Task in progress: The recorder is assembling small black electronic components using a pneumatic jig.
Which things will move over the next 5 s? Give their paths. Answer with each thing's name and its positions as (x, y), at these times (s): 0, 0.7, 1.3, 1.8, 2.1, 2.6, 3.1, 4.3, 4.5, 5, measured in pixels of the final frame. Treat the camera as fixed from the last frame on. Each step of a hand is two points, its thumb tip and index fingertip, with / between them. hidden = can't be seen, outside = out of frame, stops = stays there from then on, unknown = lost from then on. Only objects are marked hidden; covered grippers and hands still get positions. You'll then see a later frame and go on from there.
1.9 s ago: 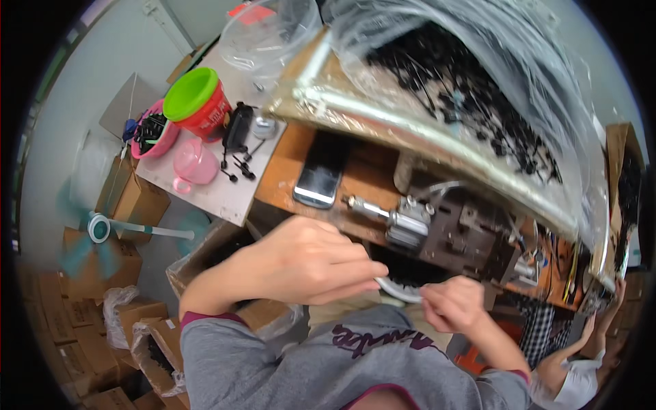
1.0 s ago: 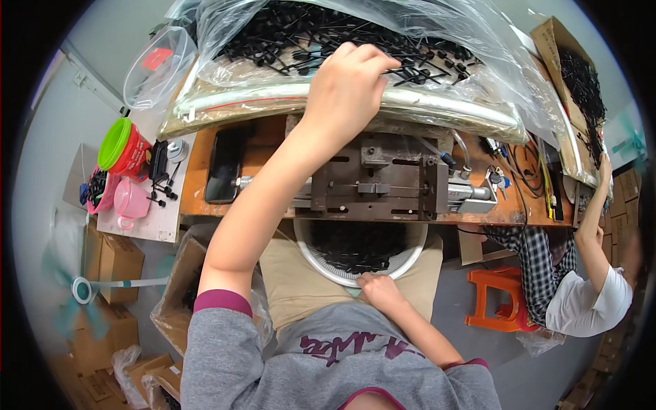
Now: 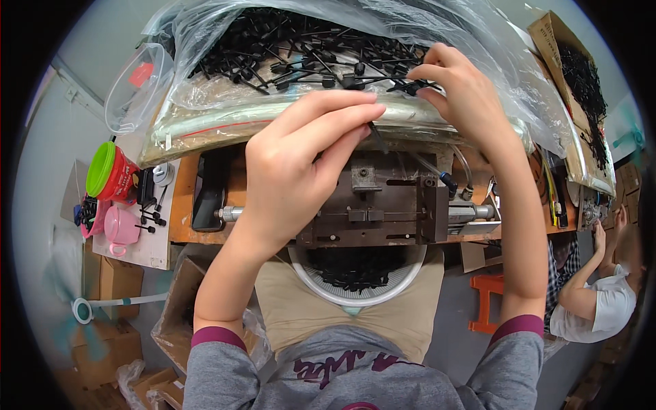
black stem component: (376, 134) (370, 218) (365, 218) (367, 217) (367, 218) hidden hidden hidden hidden hidden
black stem component: (418, 85) (434, 78) (429, 107) (422, 142) (407, 202) (366, 219) (367, 215) hidden hidden hidden
black stem component: hidden hidden hidden hidden hidden hidden hidden (367, 216) (369, 215) (355, 206)
black stem component: hidden hidden hidden hidden hidden hidden hidden (433, 68) (443, 56) (390, 233)
left hand: (356, 133)/(376, 110) (359, 260)/(362, 219) (363, 261)/(365, 245) (363, 261)/(367, 246) (371, 266)/(372, 248) (393, 80)/(389, 61) (407, 91)/(389, 78) (363, 260)/(367, 246) (365, 260)/(366, 246) (384, 258)/(369, 217)
right hand: (424, 87)/(418, 74) (422, 62)/(427, 61) (424, 107)/(425, 93) (421, 184)/(426, 148) (402, 240)/(406, 222) (373, 264)/(372, 252) (372, 261)/(371, 249) (448, 84)/(449, 74) (439, 67)/(441, 63) (404, 218)/(389, 196)

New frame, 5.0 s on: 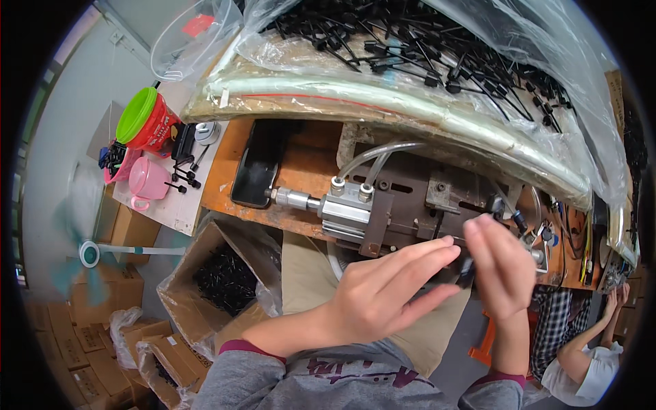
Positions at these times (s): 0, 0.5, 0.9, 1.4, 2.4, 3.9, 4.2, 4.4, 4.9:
black stem component: (466, 266) (440, 247) (435, 231) (436, 242) hidden hidden hidden hidden hidden
black stem component: hidden (517, 253) (492, 261) (468, 274) (434, 232) (431, 232) (421, 266) hidden hidden
black stem component: hidden hidden hidden hidden hidden (461, 260) (448, 246) (431, 238) (432, 234)
left hand: (448, 287)/(453, 247) (421, 293)/(434, 274) (415, 280)/(424, 264) (433, 311)/(446, 287) (419, 279)/(426, 265) (409, 279)/(420, 263) (400, 312)/(410, 297) (394, 330)/(401, 313) (403, 308)/(400, 302)
right hand: (477, 250)/(473, 225) (495, 244)/(511, 225) (474, 263)/(484, 257) (458, 271)/(467, 278) (512, 97)/(509, 88) (443, 291)/(459, 277) (437, 291)/(447, 276) (425, 288)/(430, 273) (423, 279)/(429, 269)

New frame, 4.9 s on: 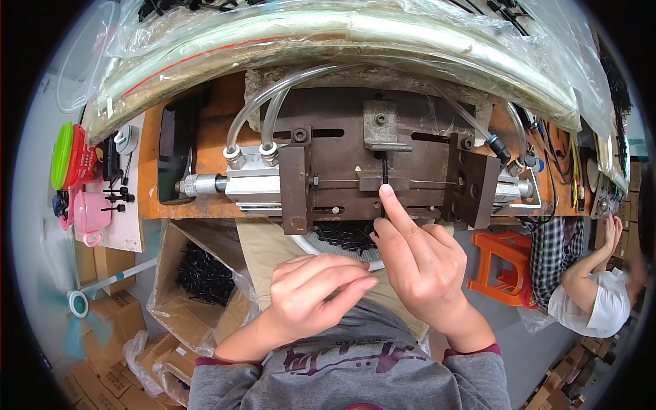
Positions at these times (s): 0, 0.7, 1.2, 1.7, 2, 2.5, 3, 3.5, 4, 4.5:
black stem component: (385, 181) (386, 272) (395, 278) (407, 281) (408, 283) (406, 284) (403, 285) (399, 280) (409, 256) (390, 213)
left hand: (368, 280)/(362, 275) (375, 288)/(396, 285) (374, 335)/(383, 309) (377, 342)/(387, 319) (374, 343)/(386, 321) (372, 342)/(383, 323) (368, 345)/(378, 324) (370, 334)/(377, 314) (382, 307)/(389, 291) (386, 277)/(381, 253)
right hand: (387, 239)/(390, 226) (409, 265)/(406, 240) (422, 233)/(404, 238) (440, 237)/(409, 249) (443, 239)/(411, 250) (433, 246)/(405, 253) (427, 257)/(401, 261) (409, 266)/(406, 249) (414, 240)/(418, 228) (490, 58)/(485, 27)

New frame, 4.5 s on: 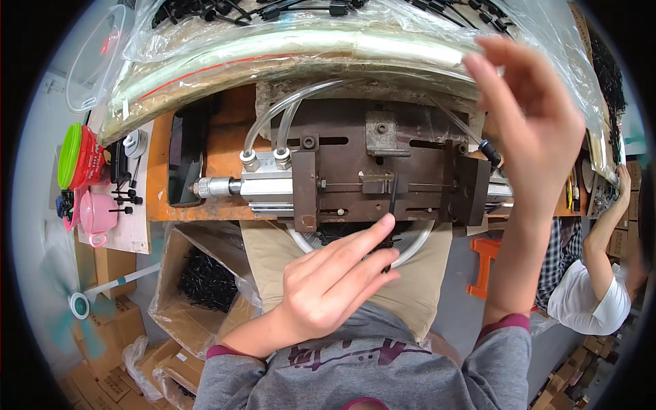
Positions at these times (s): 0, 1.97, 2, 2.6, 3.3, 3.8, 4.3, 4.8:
black stem component: (393, 213) (388, 186) (388, 186) (389, 198) hidden hidden hidden hidden
black stem component: hidden (468, 213) (470, 212) (420, 218) (407, 264) (404, 275) (413, 270) (412, 276)
left hand: (389, 274)/(385, 250) (382, 241)/(387, 223) (382, 241)/(387, 223) (384, 260)/(388, 239) (382, 302)/(397, 278) (384, 325)/(388, 300) (385, 330)/(393, 310) (382, 331)/(393, 310)
right hand: (481, 71)/(477, 43) (420, 250)/(460, 207) (420, 250)/(457, 212) (407, 263)/(417, 246) (421, 235)/(407, 228) (431, 227)/(408, 237) (449, 227)/(412, 246) (443, 232)/(408, 247)

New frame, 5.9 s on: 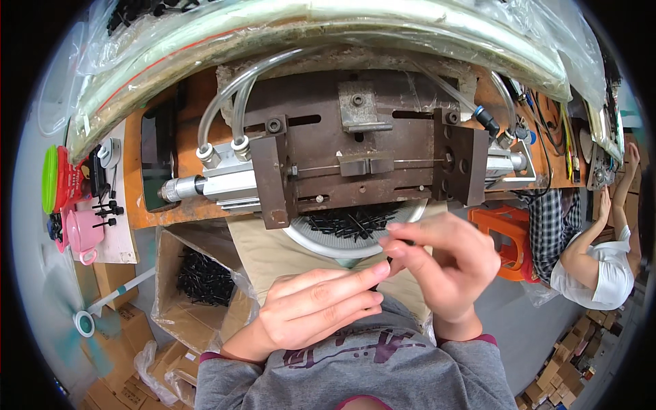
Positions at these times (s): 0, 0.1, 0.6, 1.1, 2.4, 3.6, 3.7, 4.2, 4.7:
black stem component: (391, 261) (394, 256) (390, 241) (373, 175) hidden hidden hidden hidden hidden
black stem component: hidden hidden hidden hidden hidden (201, 41) (276, 115) (390, 219) (372, 172)
left hand: (370, 311)/(374, 289) (372, 308)/(375, 289) (370, 289)/(371, 272) (376, 237)/(373, 219) (357, 185)/(353, 140) (211, 127)/(185, 43) (310, 218)/(278, 139) (382, 282)/(392, 251) (377, 242)/(375, 221)
right hand: (392, 244)/(393, 223) (391, 242)/(394, 215) (384, 222)/(395, 209) outside (404, 230)/(409, 210) outside outside outside outside

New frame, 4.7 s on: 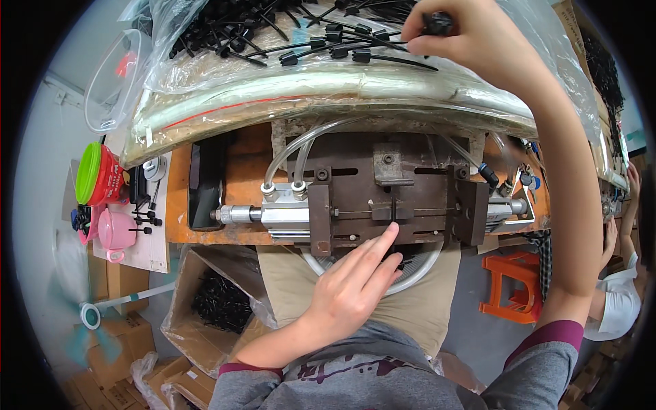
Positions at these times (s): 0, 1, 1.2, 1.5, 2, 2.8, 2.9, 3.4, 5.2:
bunch of black stem components: (438, 24) (447, 223) (457, 253) (478, 235) (478, 239) (454, 263) (452, 267) (476, 235) hidden
black stem component: hidden hidden hidden (407, 281) (392, 212) (391, 222) (391, 222) hidden hidden
black stem component: hidden hidden hidden hidden hidden hidden (433, 283) (392, 219) hidden
left hand: (394, 277)/(394, 258) (405, 296)/(396, 223) (406, 308)/(404, 247) (396, 318)/(399, 291) (385, 265)/(392, 247) (409, 294)/(414, 263) (413, 311)/(419, 278) (389, 278)/(396, 256) (374, 316)/(377, 304)
right hand: (417, 45)/(417, 35) (472, 198)/(466, 171) (475, 230)/(471, 202) (484, 227)/(485, 195) (494, 226)/(493, 207) (469, 246)/(467, 231) (462, 251)/(454, 235) (505, 231)/(501, 192) (397, 264)/(397, 254)

